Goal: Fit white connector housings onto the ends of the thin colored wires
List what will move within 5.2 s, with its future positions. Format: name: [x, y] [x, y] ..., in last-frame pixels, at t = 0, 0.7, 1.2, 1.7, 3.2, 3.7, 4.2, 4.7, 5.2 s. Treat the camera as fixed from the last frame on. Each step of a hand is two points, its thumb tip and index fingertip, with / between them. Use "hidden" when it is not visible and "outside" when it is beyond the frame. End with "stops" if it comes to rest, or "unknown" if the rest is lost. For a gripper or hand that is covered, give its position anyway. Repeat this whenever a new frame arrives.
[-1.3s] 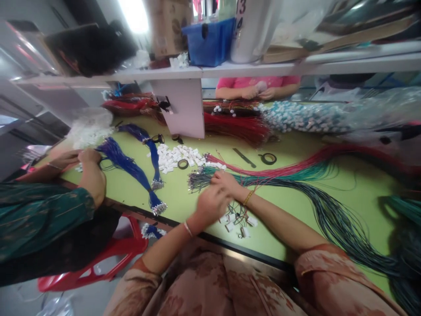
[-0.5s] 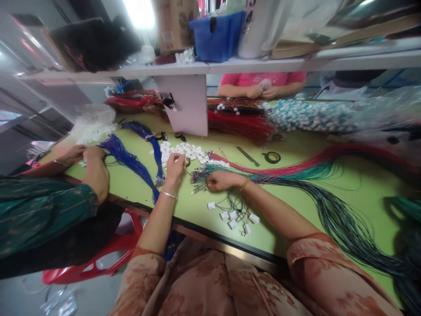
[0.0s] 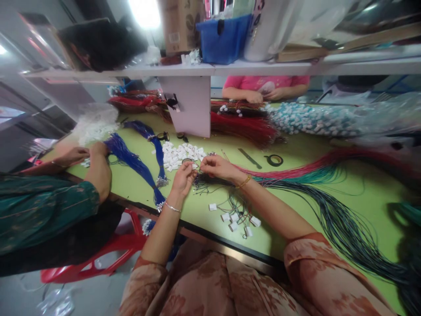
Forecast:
white connector housing: [194, 167] [204, 168] [207, 171] [207, 172] [208, 177] [205, 175] [204, 173] [208, 176] [210, 173]
left hand: [194, 165]/[192, 164] [203, 166]/[203, 167] [207, 169]/[207, 168] [207, 170]/[208, 167] [208, 175]/[209, 173] [205, 172]/[205, 171] [204, 171]/[204, 171] [209, 173]/[207, 172] [213, 170]/[212, 170]
right hand: [200, 169]/[203, 170] [212, 172]/[213, 175] [213, 171]/[214, 175] [210, 172]/[213, 178] [220, 165]/[220, 166] [214, 167]/[214, 169] [213, 176]/[214, 177] [212, 179]/[214, 183] [220, 157]/[221, 160]

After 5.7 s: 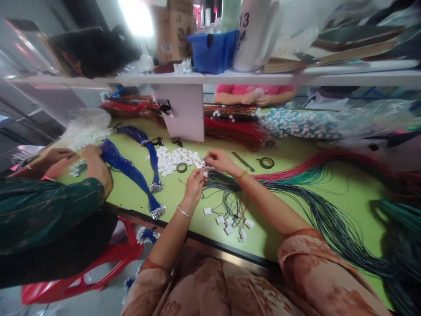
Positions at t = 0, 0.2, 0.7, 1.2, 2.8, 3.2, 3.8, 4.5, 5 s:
white connector housing: hidden hidden hidden hidden [190, 164] [197, 174] [200, 177] [197, 181] [196, 178]
left hand: [205, 172]/[204, 171] [203, 172]/[202, 171] [205, 173]/[204, 173] [207, 173]/[207, 173] [192, 164]/[191, 161] [196, 173]/[194, 172] [199, 175]/[199, 174] [198, 181]/[199, 179] [197, 178]/[198, 177]
right hand: [207, 160]/[208, 162] [208, 169]/[208, 170] [211, 176]/[214, 177] [211, 178]/[212, 180] [203, 179]/[205, 180] [203, 177]/[204, 180] [204, 179]/[205, 180] [205, 176]/[205, 180] [211, 168]/[212, 172]

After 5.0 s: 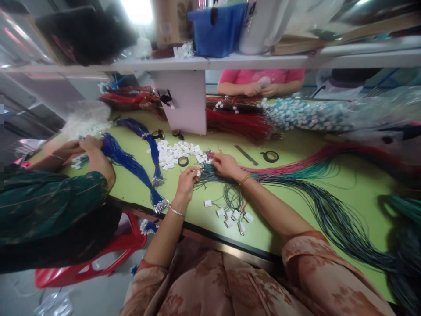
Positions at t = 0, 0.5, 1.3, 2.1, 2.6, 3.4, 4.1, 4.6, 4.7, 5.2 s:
white connector housing: [198, 172] [202, 168] [206, 174] [205, 171] [206, 170] [207, 168] [205, 167] [208, 170] [209, 171] hidden
left hand: [199, 172]/[200, 170] [202, 167]/[201, 166] [207, 170]/[207, 169] [205, 168]/[205, 167] [205, 168]/[205, 167] [207, 166]/[207, 164] [205, 166]/[206, 163] [210, 168]/[210, 165] [210, 168]/[210, 166] [251, 227]/[254, 227]
right hand: [213, 162]/[215, 165] [210, 170]/[211, 171] [210, 172]/[211, 176] [212, 158]/[214, 160] [212, 167]/[216, 171] [209, 165]/[215, 170] [213, 168]/[214, 170] [212, 170]/[215, 173] [212, 171]/[215, 173] [218, 161]/[218, 167]

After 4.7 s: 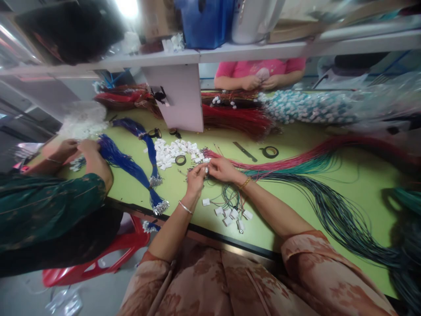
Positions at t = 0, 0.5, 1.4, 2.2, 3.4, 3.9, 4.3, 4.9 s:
white connector housing: hidden hidden [193, 148] [178, 166] [194, 168] [199, 171] [195, 187] [199, 170]
left hand: [207, 167]/[207, 164] [249, 226]/[252, 225] [195, 154]/[196, 151] [177, 164]/[174, 165] [195, 167]/[194, 165] [199, 168]/[199, 166] [198, 184]/[198, 184] [199, 167]/[200, 166]
right hand: [209, 169]/[212, 172] [215, 160]/[215, 165] [211, 173]/[211, 174] [200, 170]/[199, 171] [202, 169]/[205, 172] [201, 171]/[206, 176] [209, 179]/[209, 180] [208, 170]/[210, 174]

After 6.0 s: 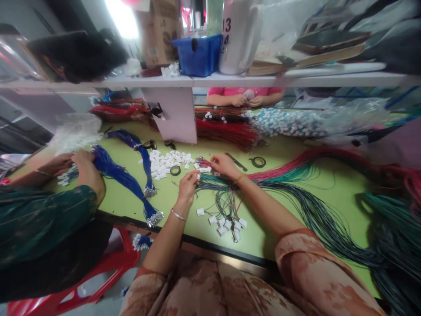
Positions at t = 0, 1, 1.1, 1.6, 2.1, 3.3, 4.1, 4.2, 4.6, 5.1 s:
white connector housing: hidden hidden hidden hidden hidden [175, 159] [177, 171] [181, 173] [191, 173] [196, 175]
left hand: [200, 175]/[200, 173] [197, 176]/[197, 174] [197, 176]/[198, 175] [201, 177]/[202, 176] [215, 191]/[216, 188] [178, 161]/[177, 159] [176, 171]/[175, 170] [180, 171]/[179, 170] [190, 172]/[190, 170] [196, 173]/[196, 171]
right hand: [211, 166]/[212, 168] [204, 176]/[208, 179] [205, 178]/[209, 181] [204, 180]/[207, 184] [206, 176]/[209, 182] [206, 181]/[208, 184] [188, 173]/[191, 173] [188, 173]/[191, 174] [198, 172]/[201, 177] [199, 174]/[204, 179]

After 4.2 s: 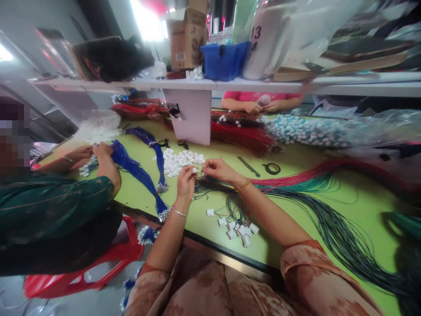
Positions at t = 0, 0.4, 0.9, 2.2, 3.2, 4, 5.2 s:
white connector housing: [194, 170] [204, 171] [209, 174] [204, 177] [208, 174] [213, 177] [213, 177]
left hand: [194, 169]/[192, 168] [204, 170]/[203, 169] [210, 172]/[209, 170] [205, 175]/[206, 173] [208, 172]/[206, 171] [215, 175]/[214, 173] [214, 175]/[214, 174]
right hand: [202, 172]/[204, 172] [212, 171]/[214, 176] [212, 173]/[217, 178] [222, 169]/[222, 170] [216, 175]/[220, 178] [223, 164]/[225, 169] [222, 161]/[223, 164]

